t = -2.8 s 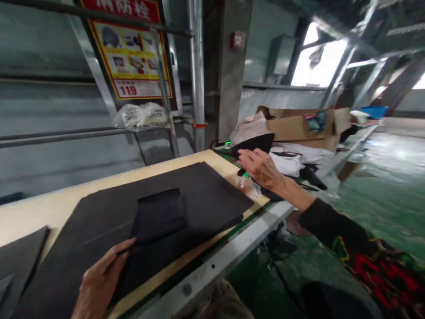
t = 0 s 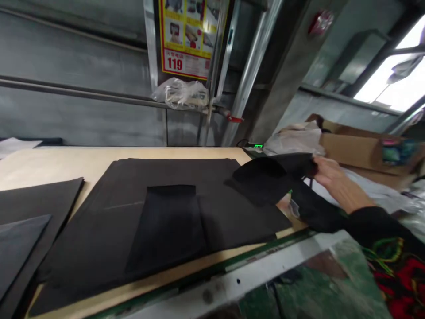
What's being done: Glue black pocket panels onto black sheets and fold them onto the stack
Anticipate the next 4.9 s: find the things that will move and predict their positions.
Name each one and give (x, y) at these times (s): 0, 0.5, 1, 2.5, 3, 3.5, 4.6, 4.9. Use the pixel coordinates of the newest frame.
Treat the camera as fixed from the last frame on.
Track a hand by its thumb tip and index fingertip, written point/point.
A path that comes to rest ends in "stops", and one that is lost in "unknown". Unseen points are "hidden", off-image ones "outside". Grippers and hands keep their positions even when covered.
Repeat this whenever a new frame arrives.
black fabric pocket panel: hidden (299, 179) (232, 208) stops
glue bottle with green nozzle: (287, 205) (287, 205) (287, 205) (287, 205) (279, 193) hidden (209, 191) (183, 191)

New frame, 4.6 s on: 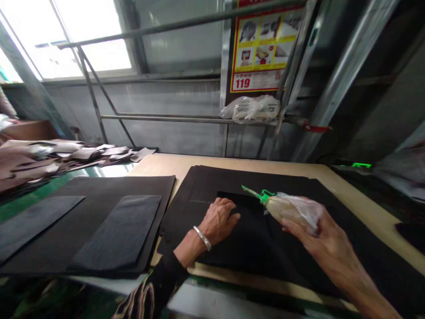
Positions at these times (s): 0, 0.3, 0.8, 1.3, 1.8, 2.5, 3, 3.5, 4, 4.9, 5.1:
glue bottle with green nozzle: (290, 211) (258, 205) (235, 199) (259, 202) (238, 197) (235, 196) (269, 204) (267, 203) (246, 202) (259, 205) (287, 209)
left hand: (240, 215)/(241, 211) (225, 215)/(223, 202) stops
right hand: (285, 218)/(290, 200) (254, 211)/(255, 192) (240, 203)/(230, 188) (270, 207)/(252, 191) (248, 201)/(233, 188) (243, 202)/(231, 188) (279, 210)/(263, 194) (275, 210)/(261, 194) (253, 209)/(245, 192) (265, 210)/(258, 195) (282, 212)/(288, 203)

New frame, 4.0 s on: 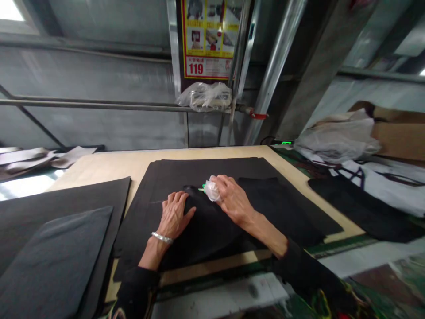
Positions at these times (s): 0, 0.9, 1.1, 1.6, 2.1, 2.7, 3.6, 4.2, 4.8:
glue bottle with green nozzle: (212, 190) (237, 188) (272, 188) (348, 200) (336, 192) (288, 181) (296, 182) (301, 183) (277, 180)
left hand: (193, 207)/(189, 196) (193, 207)/(192, 198) (193, 207)/(191, 197) (200, 202)/(198, 195) (253, 204)/(254, 199) (252, 206)/(250, 195) stops
right hand: (220, 195)/(211, 180) (230, 193)/(222, 181) (244, 192)/(247, 183) (310, 197)/(307, 194) (300, 194)/(308, 189) (271, 193)/(264, 178) (286, 192)/(278, 180) (293, 190)/(288, 180) (259, 189)/(256, 177)

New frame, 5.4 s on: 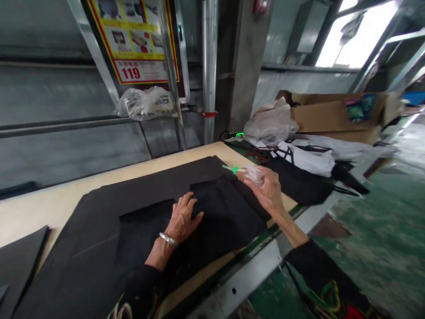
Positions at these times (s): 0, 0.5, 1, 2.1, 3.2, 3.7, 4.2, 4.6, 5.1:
black fabric pocket panel: (145, 241) (145, 241) (145, 241) (142, 248) (140, 245) (123, 254) (124, 267) (115, 270) (116, 266)
glue bottle with green nozzle: (250, 175) (263, 171) (263, 180) (231, 201) (231, 201) (231, 201) hidden hidden hidden
left hand: (199, 212)/(198, 202) (198, 211)/(198, 197) (239, 261)/(227, 249) (135, 293)/(145, 290) (109, 303)/(113, 301) outside outside outside outside
right hand: (244, 179)/(253, 170) (262, 165)/(260, 166) (260, 180)/(271, 185) (181, 200)/(177, 204) (184, 204)/(176, 205) (179, 195)/(182, 196) (110, 202)/(131, 187) (87, 221)/(108, 208) (84, 219)/(96, 214)

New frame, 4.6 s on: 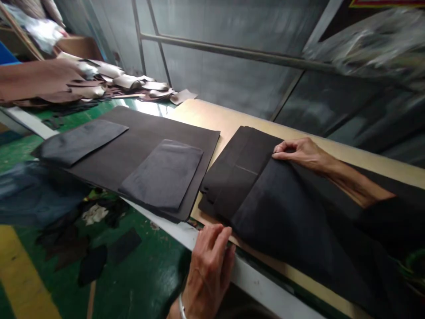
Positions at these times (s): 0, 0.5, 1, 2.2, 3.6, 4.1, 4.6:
black fabric pocket panel: (286, 217) (275, 209) (273, 209) (273, 205) (274, 208) (269, 209) (275, 211)
left hand: (229, 244)/(235, 229) (241, 246)/(244, 219) (240, 242)/(244, 219) (235, 236)/(238, 215) (228, 233)/(233, 217) (259, 169)/(263, 168) (255, 165)/(257, 166)
right hand: (272, 156)/(278, 156) (258, 150)/(263, 153) (257, 151)/(262, 154) (255, 154)/(259, 155) (250, 155)/(256, 155) (251, 156)/(256, 156) unknown

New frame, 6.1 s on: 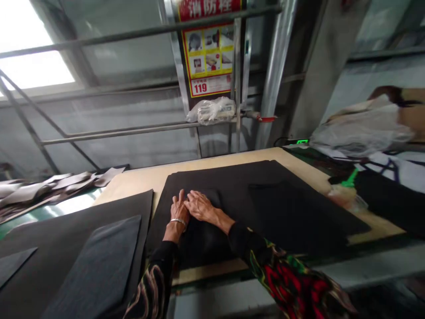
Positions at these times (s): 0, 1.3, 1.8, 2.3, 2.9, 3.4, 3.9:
black fabric pocket panel: (286, 215) (286, 215) (283, 219) (285, 227) (323, 183) (297, 211) (291, 213)
left hand: (188, 203)/(192, 197) (182, 203)/(185, 194) (210, 187)/(208, 186) (293, 192)/(296, 195) (307, 142)/(305, 144) (265, 186)/(267, 187) (260, 191)/(262, 193)
right hand: (190, 203)/(188, 195) (208, 199)/(211, 188) (338, 233)/(347, 243) (350, 243)/(339, 242) (423, 197)/(417, 196) (313, 237)/(304, 237) (308, 245)/(296, 242)

